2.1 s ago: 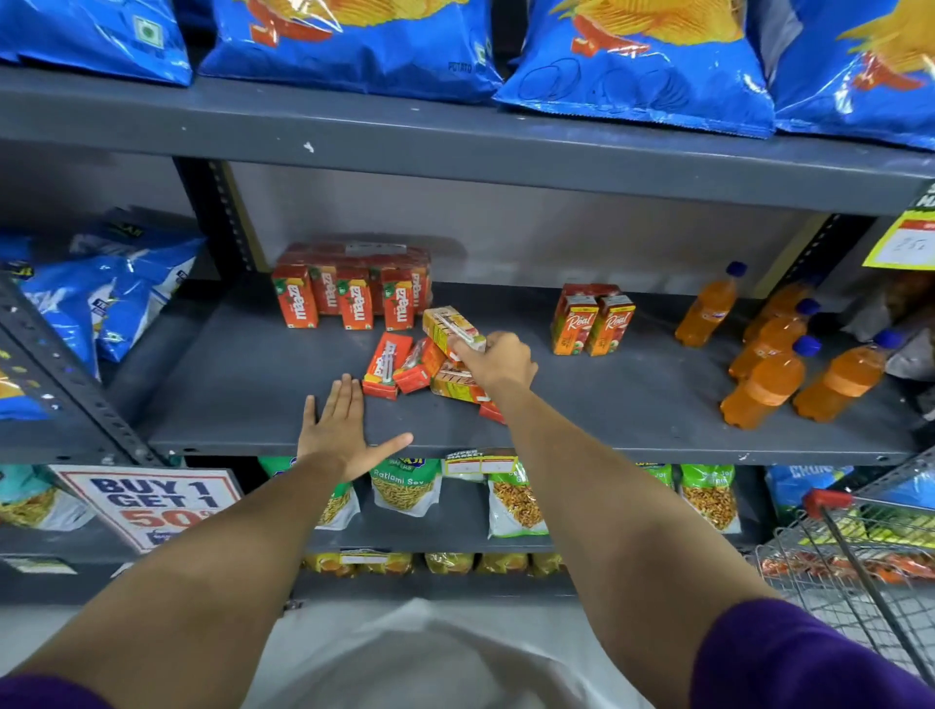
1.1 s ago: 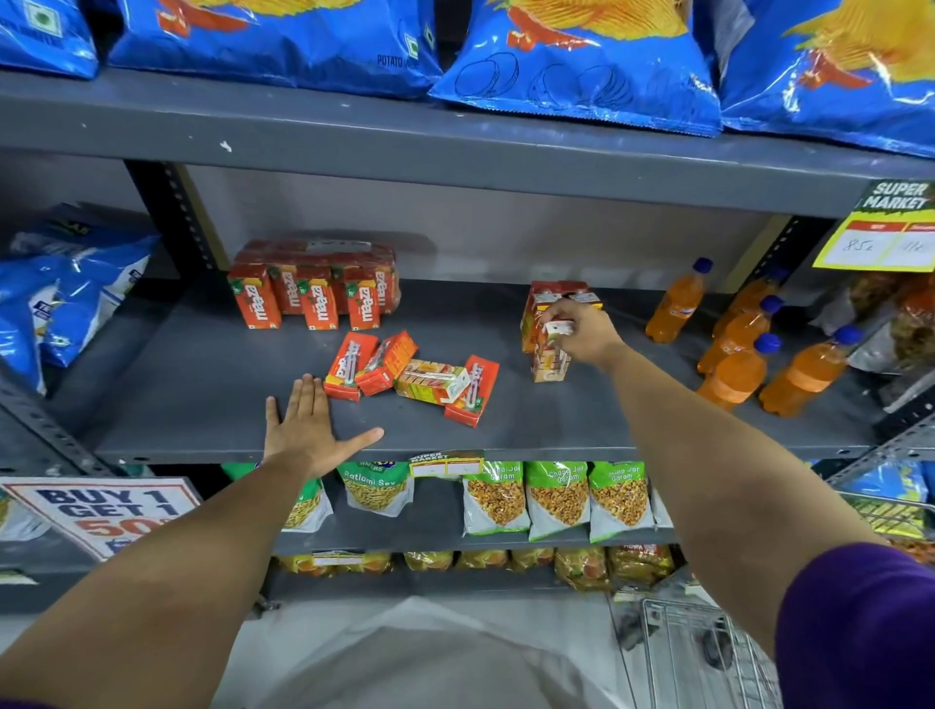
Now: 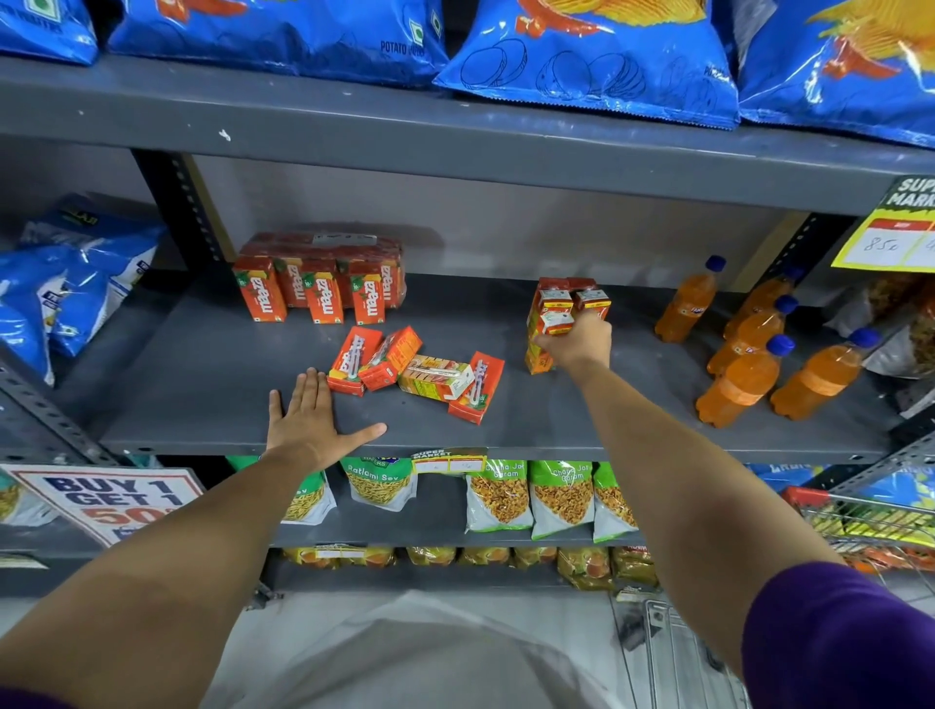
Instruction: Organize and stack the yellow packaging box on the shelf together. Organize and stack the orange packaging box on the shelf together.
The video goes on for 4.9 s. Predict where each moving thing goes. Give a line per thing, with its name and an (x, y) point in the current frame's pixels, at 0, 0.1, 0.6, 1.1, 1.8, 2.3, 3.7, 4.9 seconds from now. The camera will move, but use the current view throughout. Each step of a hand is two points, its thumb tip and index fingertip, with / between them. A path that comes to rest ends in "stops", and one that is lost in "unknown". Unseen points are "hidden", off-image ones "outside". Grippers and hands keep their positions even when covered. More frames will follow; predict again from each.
yellow Real juice carton: (437, 379) (437, 379) (437, 379) (435, 373) (537, 365) (596, 342) stops
left hand: (382, 424)/(320, 371) (382, 424)/(320, 371) (383, 425)/(319, 372) (383, 426)/(319, 372) (383, 427)/(320, 372) (384, 426)/(320, 372) (382, 425)/(319, 372) (295, 428)/(238, 380)
right hand: (535, 336)/(566, 319) (531, 333)/(566, 319) (463, 349)/(488, 373) (433, 377)/(468, 363) (562, 354)/(545, 331) (608, 341)/(597, 311) (586, 327)/(625, 324) (484, 409)/(457, 377)

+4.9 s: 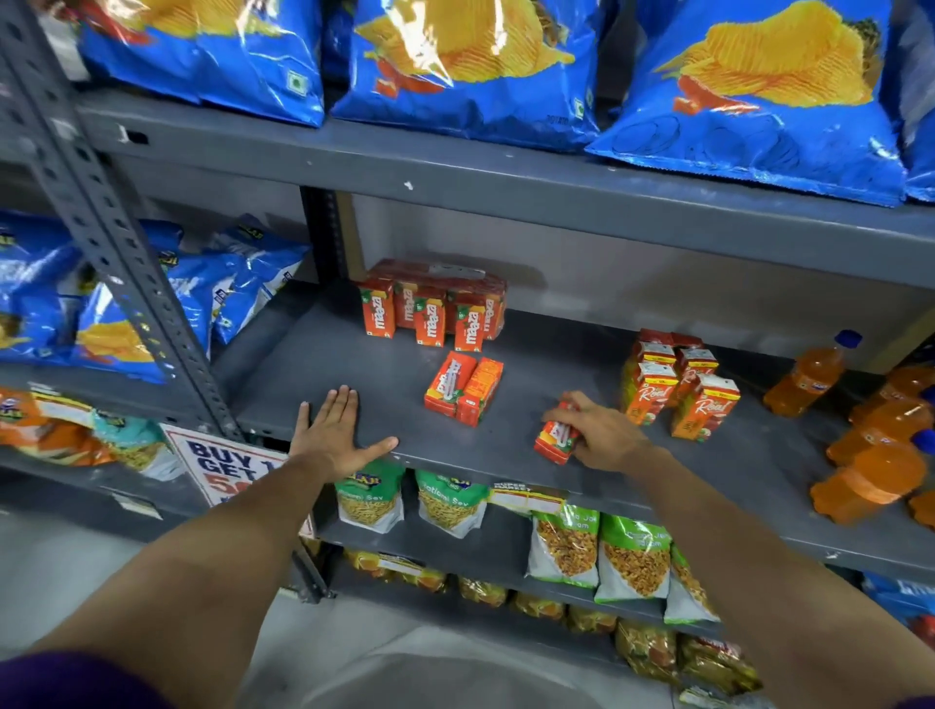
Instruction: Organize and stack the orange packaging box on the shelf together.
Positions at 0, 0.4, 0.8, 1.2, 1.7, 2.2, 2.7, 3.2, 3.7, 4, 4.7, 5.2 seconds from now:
orange Maaza juice carton: (558, 436) (449, 434) (364, 355) (354, 331) (344, 332) (360, 330) stops
orange Maaza juice carton: (449, 382) (449, 382) (449, 382) (449, 382) (449, 382) (446, 386) (442, 391) (418, 376) (414, 351) (413, 354) (418, 342) (418, 342)
left hand: (391, 436)/(349, 385) (345, 409)/(325, 373) (317, 386)/(316, 356) (318, 386)/(318, 358) (317, 387)/(318, 359) (317, 386)/(317, 358) (328, 384)/(322, 356) (327, 381)/(321, 354) (328, 381)/(322, 353) (327, 380)/(322, 353) (328, 380)/(322, 353) (332, 383)/(329, 357)
right hand: (568, 451)/(545, 415) (458, 458)/(462, 427) (352, 357)/(391, 349) (342, 337)/(385, 333) (326, 314)/(347, 309) (361, 331)/(357, 299) (463, 401)/(427, 387) (411, 380)/(424, 356) (396, 318)/(434, 324) (399, 324)/(426, 314) (415, 335)/(412, 310) (500, 370)/(471, 357)

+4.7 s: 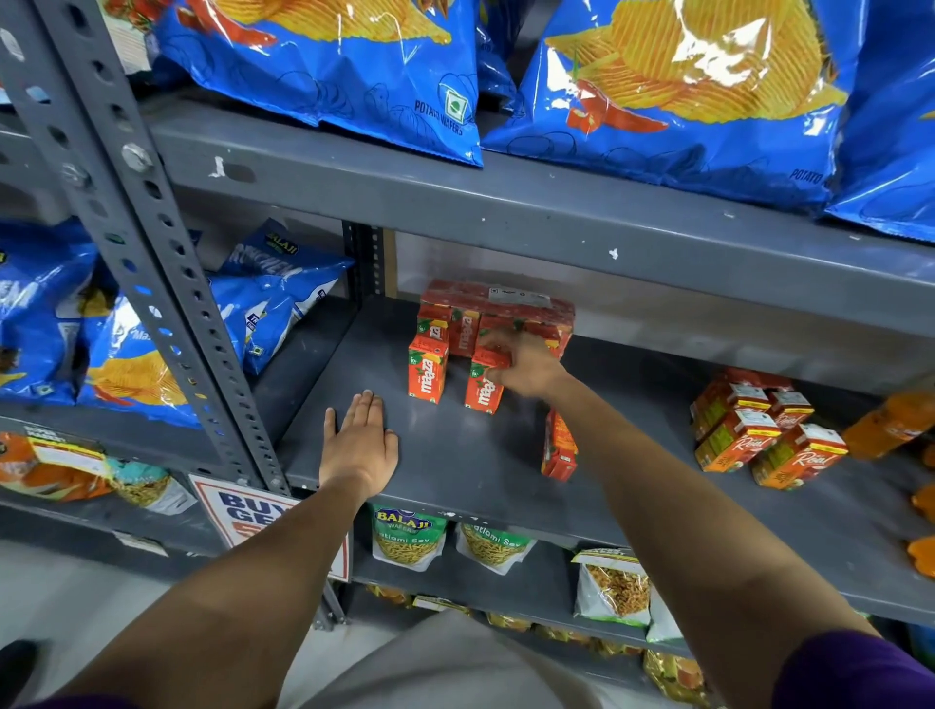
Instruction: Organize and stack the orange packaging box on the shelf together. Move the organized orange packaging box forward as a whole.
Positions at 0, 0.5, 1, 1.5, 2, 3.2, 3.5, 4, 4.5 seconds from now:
orange Maaza juice carton: (427, 368) (427, 368) (427, 368) (427, 368) (427, 368) (427, 368) (427, 368) (446, 372) (441, 404)
orange Maaza juice carton: (486, 380) (486, 380) (486, 380) (486, 380) (486, 380) (486, 380) (486, 380) (481, 379) (478, 413)
orange Maaza juice carton: (558, 444) (558, 444) (559, 432) (564, 456) (555, 388) (546, 394) (546, 392) (518, 380) (521, 415)
left hand: (386, 424)/(374, 390) (391, 427)/(383, 394) (393, 428)/(383, 396) (394, 428)/(383, 396) (393, 428)/(382, 396) (394, 428)/(384, 399) (409, 402)/(390, 364) (459, 400)/(450, 384) (462, 441)/(455, 419)
right hand: (490, 376)/(482, 346) (588, 418)/(552, 401) (571, 441)/(550, 415) (586, 468)/(570, 437) (521, 398)/(563, 383) (544, 402)/(552, 355) (544, 410)/(556, 371) (507, 404)/(512, 375) (485, 443)/(495, 418)

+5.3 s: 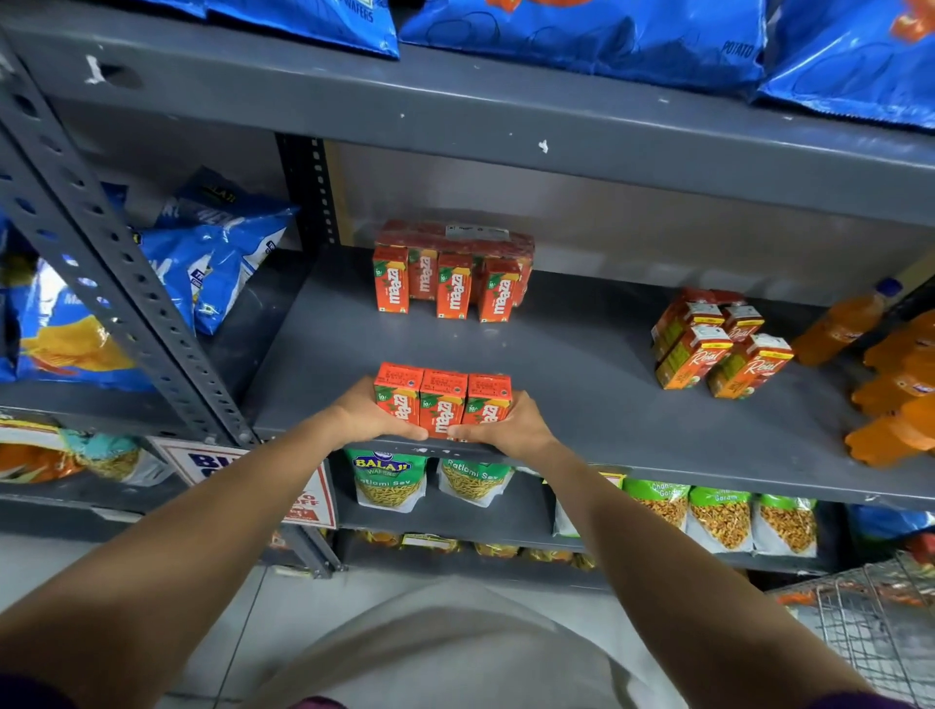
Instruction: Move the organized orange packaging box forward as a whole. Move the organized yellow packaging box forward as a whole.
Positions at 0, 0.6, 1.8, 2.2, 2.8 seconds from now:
yellow Real juice carton: (692, 357) (692, 357) (692, 357) (697, 357) (715, 419)
yellow Real juice carton: (749, 365) (749, 365) (749, 365) (748, 365) (757, 421)
left hand: (427, 440)/(420, 405) (430, 448)/(422, 413) (673, 418)/(652, 405) (696, 387)/(663, 358) (720, 461)/(699, 433)
right hand: (448, 431)/(468, 405) (449, 437)/(468, 407) (733, 406)/(761, 414) (732, 390)/(740, 367) (728, 457)/(725, 431)

